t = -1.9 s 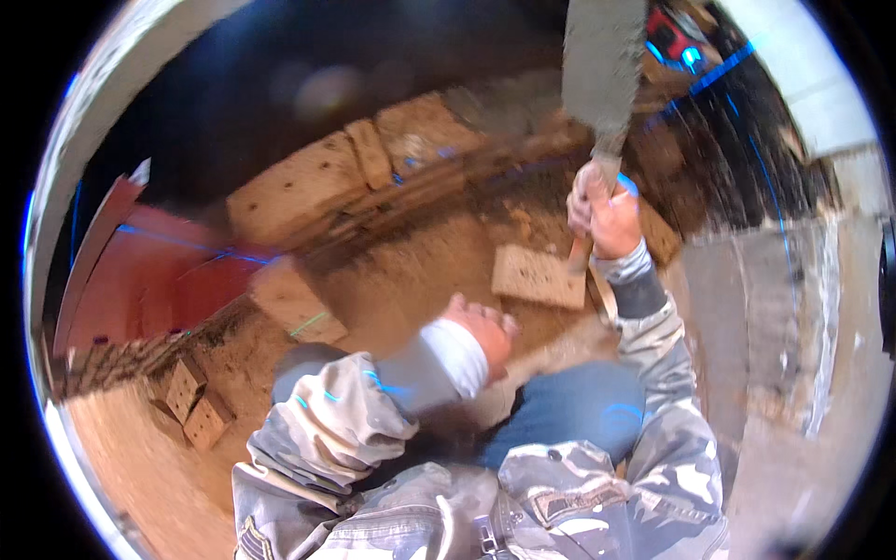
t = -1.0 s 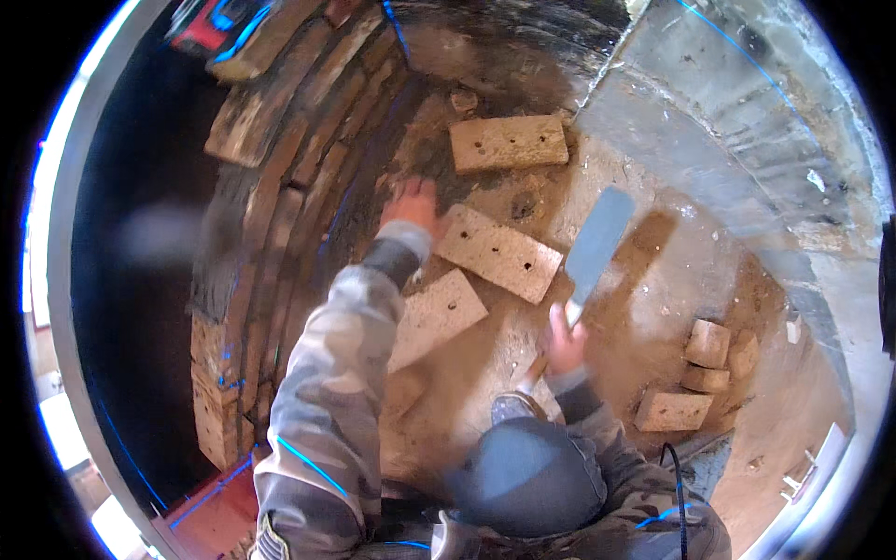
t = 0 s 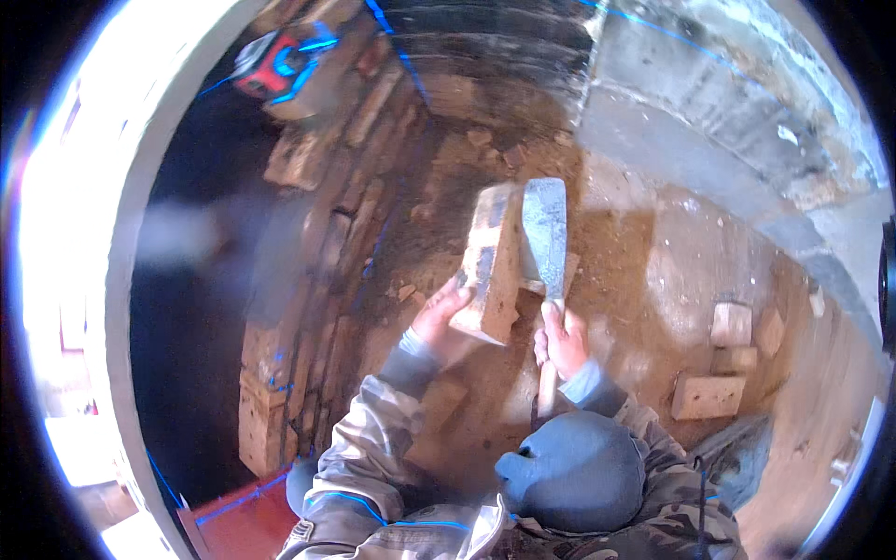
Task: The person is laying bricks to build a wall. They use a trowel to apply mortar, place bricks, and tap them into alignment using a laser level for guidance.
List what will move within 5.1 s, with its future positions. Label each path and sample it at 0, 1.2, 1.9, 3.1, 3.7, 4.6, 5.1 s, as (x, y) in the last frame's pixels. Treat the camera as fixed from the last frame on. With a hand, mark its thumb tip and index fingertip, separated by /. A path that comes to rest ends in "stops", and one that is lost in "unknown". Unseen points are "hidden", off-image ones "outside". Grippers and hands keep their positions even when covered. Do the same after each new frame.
steel brick trowel with wooden handle: (550, 259) (539, 301) (518, 304) (228, 270) (244, 247) (395, 194) (341, 292)
tan brick with three holes: (490, 263) (260, 241) (258, 256) (256, 263) (258, 264) (258, 260) (254, 266)
left hand: (455, 292)/(473, 270) (271, 277)/(245, 238) (257, 295)/(235, 272) (262, 299)/(244, 277) stops
right hand: (563, 307)/(553, 322) (553, 344)/(553, 362) (539, 345)/(543, 358) (263, 282)/(271, 282) (284, 265)/(291, 264) (437, 209)/(453, 198) (375, 286)/(393, 270)

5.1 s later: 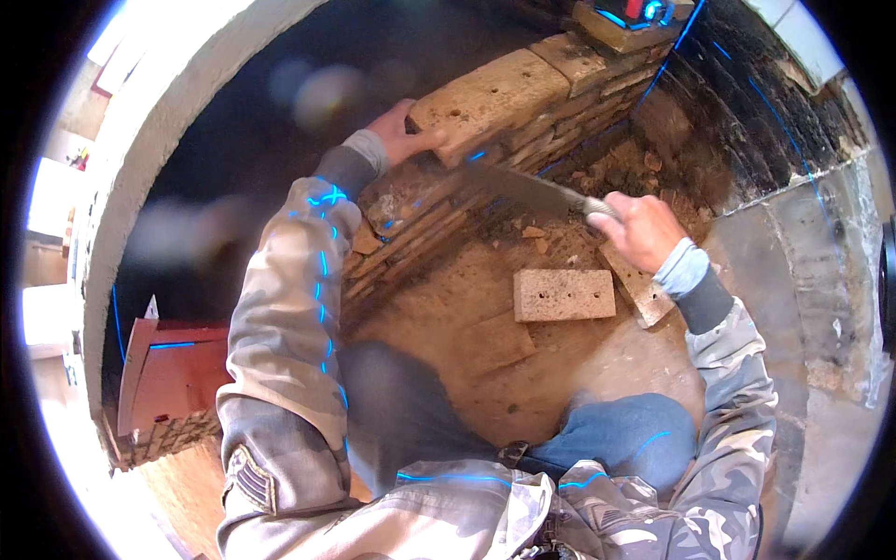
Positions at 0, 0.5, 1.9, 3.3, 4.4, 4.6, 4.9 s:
steel brick trowel with wooden handle: (553, 196) (614, 126) (629, 522) hidden (382, 154) (384, 146) (429, 215)
left hand: (443, 138)/(416, 107) (449, 140)/(428, 109) (474, 289)/(498, 257) (569, 408)/(597, 361) (531, 432)/(542, 390) (527, 446)/(541, 406) (533, 474)/(551, 446)
right hand: (600, 218)/(617, 217) (634, 171)/(631, 193) (617, 536)/(609, 544) (678, 433)/(669, 440) (417, 138)/(419, 114) (448, 133)/(464, 111) (475, 232)/(514, 243)

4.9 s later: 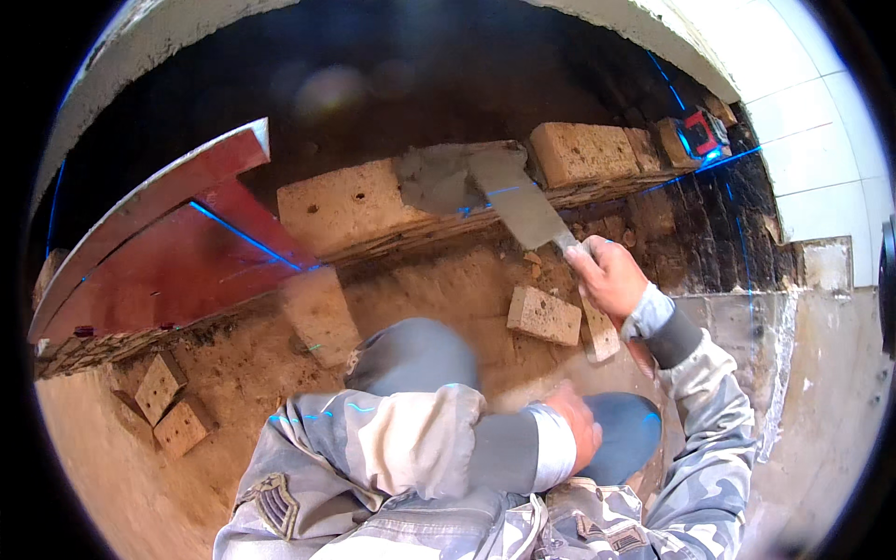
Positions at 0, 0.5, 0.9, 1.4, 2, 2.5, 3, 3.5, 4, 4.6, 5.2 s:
steel brick trowel with wooden handle: (532, 217) (485, 217) (504, 243) (560, 167) (476, 222) (405, 243) (538, 235) (548, 194) (585, 347) (583, 383) (570, 342)
light tan brick with three holes: (543, 316) (543, 316) (543, 316) (543, 316) (543, 316) (543, 316) (543, 316) (543, 316) (543, 316) (564, 322) (474, 169)
left hand: (572, 449)/(581, 428) (551, 479)/(560, 461) (547, 477)/(556, 457) (540, 481)/(550, 463) (540, 468)/(548, 450) (546, 433)/(545, 414) (550, 422)/(573, 379) (542, 424)/(564, 380) (528, 363)/(526, 328) (549, 346)/(550, 294) (462, 206)/(456, 128)
right hand: (575, 250)/(590, 268) (508, 249)/(506, 289) (529, 249)/(525, 295) (566, 164)/(569, 185) (523, 277)/(534, 268) (446, 277)/(457, 264) (552, 268)/(555, 262) (561, 240)/(569, 241) (570, 374)/(564, 378) (558, 405)/(551, 407) (558, 374)/(553, 378)

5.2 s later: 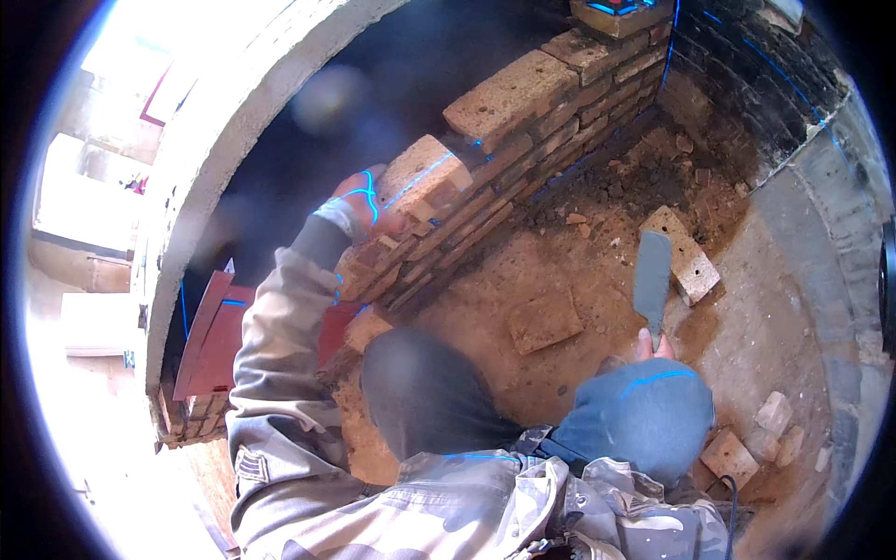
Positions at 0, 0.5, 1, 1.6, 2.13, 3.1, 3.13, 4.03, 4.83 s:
steel brick trowel with wooden handle: (651, 291) (671, 285) (621, 172) (384, 152) (427, 126) (389, 174) (385, 172) (403, 154) (537, 196)
light tan brick with three holes: (417, 186) (438, 168) (439, 162) (427, 175) stops
left hand: (405, 222)/(385, 168) (424, 202)/(397, 147) (426, 191)/(392, 140) (387, 210)/(371, 194) (388, 211)/(368, 197) (387, 212)/(369, 197) (387, 213)/(366, 198) (381, 213)/(370, 199) (386, 208)/(374, 193)
right hand: (646, 333)/(645, 340) (659, 321)/(657, 324) (630, 231)/(631, 231) (470, 180)/(481, 175) (517, 169)/(516, 154) (479, 203)/(472, 182) (480, 202)/(473, 181) (490, 182)/(488, 164) (590, 228)/(597, 219)

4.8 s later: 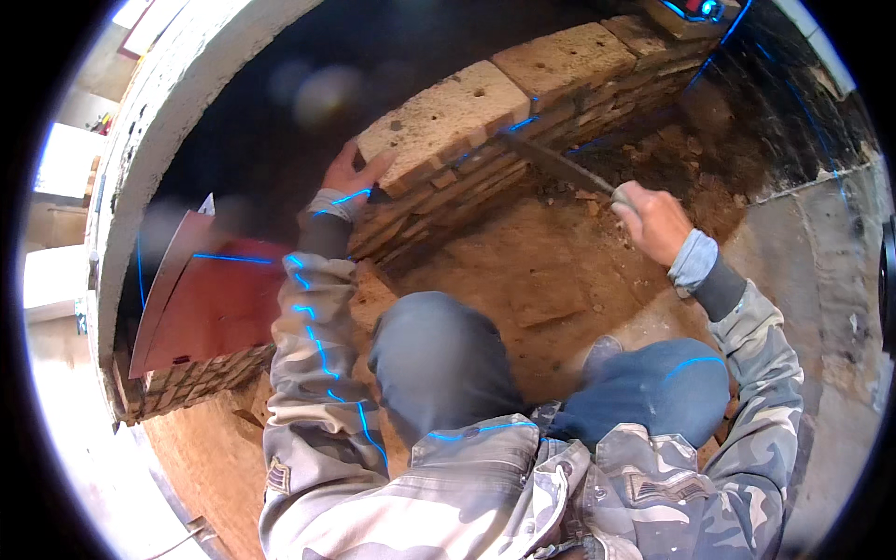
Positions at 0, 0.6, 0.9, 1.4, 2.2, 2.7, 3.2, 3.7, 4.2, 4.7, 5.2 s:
steel brick trowel with wooden handle: (567, 167) (651, 173) (726, 370) (630, 532) (643, 503) (667, 397) (668, 240) (527, 181) (614, 93) (612, 33) (596, 15)
left hand: (391, 154)/(373, 136) (378, 169)/(342, 135) (583, 285)/(617, 236) (526, 270)/(536, 256) (525, 267)/(544, 243) (594, 319)/(620, 285) (598, 361)/(599, 328) (578, 383)/(587, 337) (559, 394)/(579, 342) (529, 400)/(547, 346) (517, 404)/(538, 353)
right hand: (619, 209)/(626, 201) (682, 229)/(690, 221) (705, 409)/(711, 417) (616, 540)/(598, 551) (641, 503)/(633, 500) (673, 457)/(675, 454) (674, 284)/(677, 293) (593, 210)/(614, 229) (627, 149)/(631, 161) (588, 50)/(597, 59) (561, 29)/(568, 39)

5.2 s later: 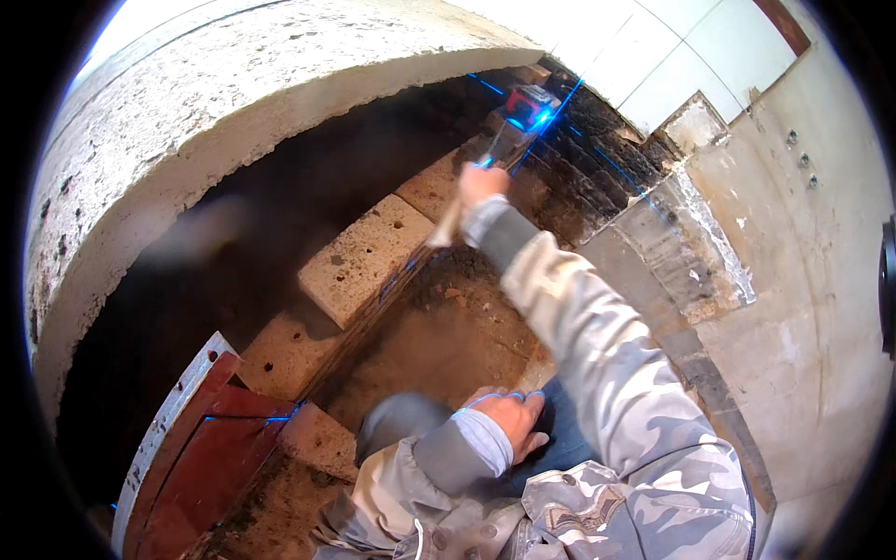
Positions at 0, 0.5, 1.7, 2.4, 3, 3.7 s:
steel brick trowel with wooden handle: (493, 151) (547, 186) (522, 176) (551, 149) (493, 210) (480, 208)
left hand: (539, 441)/(530, 403) (545, 434)/(540, 399) (545, 416)/(532, 377) (542, 408)/(531, 372) (512, 412)/(497, 374) (517, 408)/(503, 373)
right hand: (467, 165)/(468, 172) (564, 236)/(567, 213) (556, 206)/(549, 190) (583, 183)/(573, 166) (502, 244)/(504, 241) (488, 250)/(485, 251)

